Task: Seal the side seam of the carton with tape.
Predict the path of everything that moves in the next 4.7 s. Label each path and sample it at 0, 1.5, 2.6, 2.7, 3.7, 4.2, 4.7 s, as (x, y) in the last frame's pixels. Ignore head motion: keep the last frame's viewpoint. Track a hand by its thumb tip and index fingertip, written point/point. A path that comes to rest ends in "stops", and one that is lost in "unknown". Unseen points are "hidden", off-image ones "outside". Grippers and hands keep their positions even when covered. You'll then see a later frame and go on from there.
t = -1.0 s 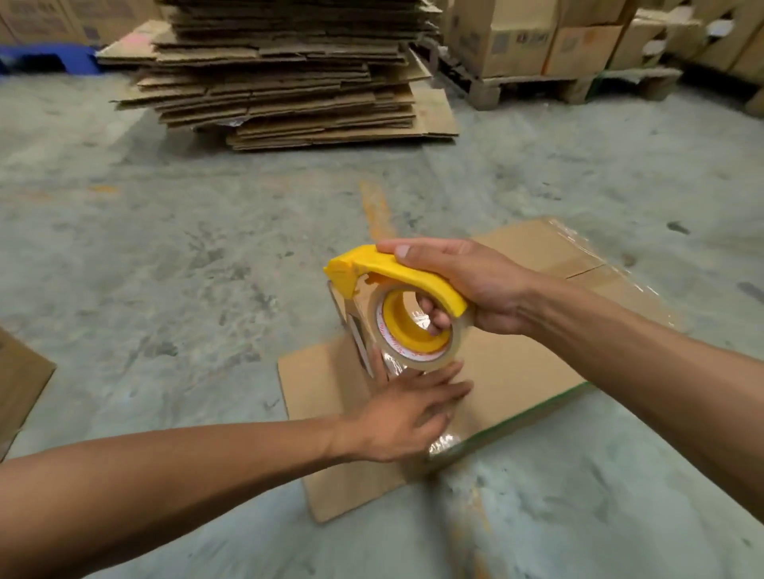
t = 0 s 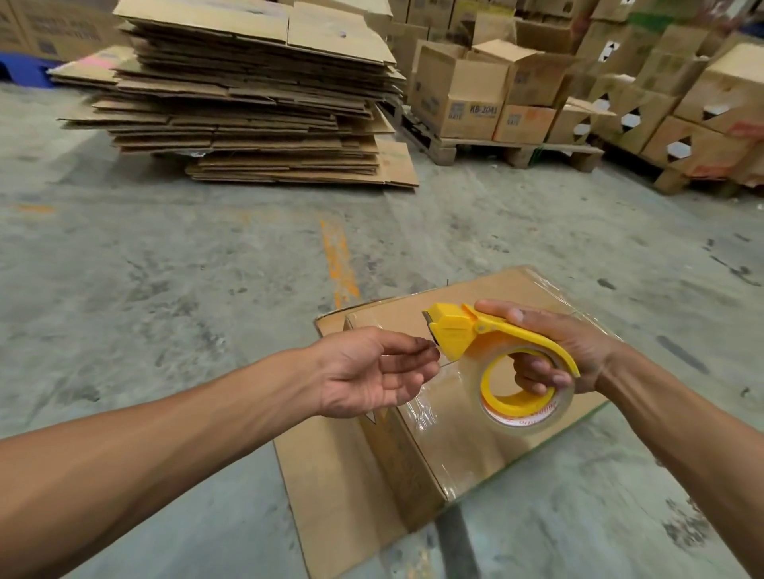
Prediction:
yellow tape dispenser with clear tape roll: (507, 364) (417, 378) (413, 387) (409, 387) outside outside outside
left hand: (426, 350)/(433, 354) (363, 300)/(363, 307) (372, 328)/(395, 326) (369, 330)/(392, 326) (375, 340)/(388, 319) (426, 388)/(430, 347) (445, 480)/(486, 426)
right hand: (516, 315)/(466, 308) (403, 340)/(393, 330) (399, 340)/(390, 338) (397, 341)/(387, 338) (539, 557)/(517, 533) outside outside

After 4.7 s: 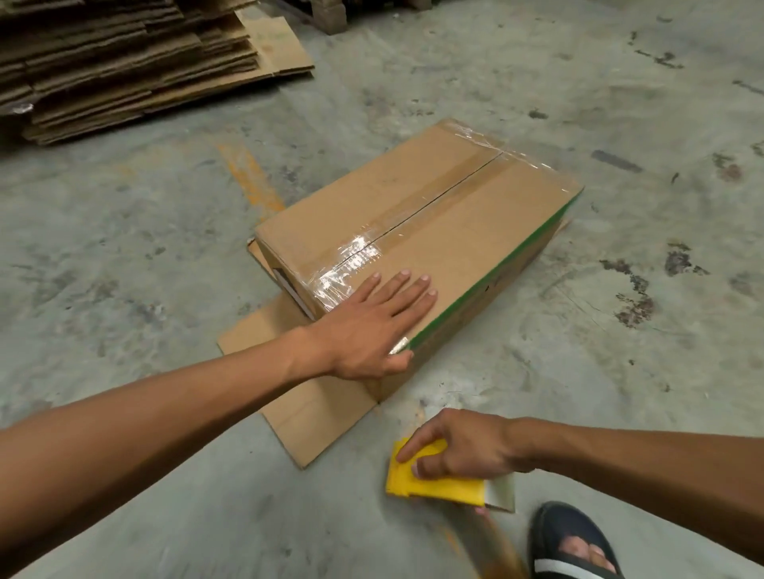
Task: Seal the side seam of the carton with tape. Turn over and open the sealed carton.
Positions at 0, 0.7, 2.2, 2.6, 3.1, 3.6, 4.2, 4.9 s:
yellow tape dispenser with clear tape roll: (451, 480) (334, 466) hidden hidden hidden hidden hidden (345, 418)
brown KB-2040 carton with green stripe: (412, 253) (412, 253) (212, 171) (228, 228) (222, 225) (231, 228) (132, 131) (195, 217)
left hand: (411, 350)/(436, 289) (241, 360)/(259, 310) (19, 209)/outside (106, 342)/(40, 294) (21, 258)/outside (39, 229)/(34, 228) outside (115, 349)/(6, 306)
right hand: (411, 463)/(395, 452) (353, 491)/(319, 506) (344, 121)/(377, 70) (372, 230)/(408, 153) (377, 126)/(382, 131) (352, 109)/(362, 115) (328, 115)/(336, 63) (340, 235)/(357, 171)

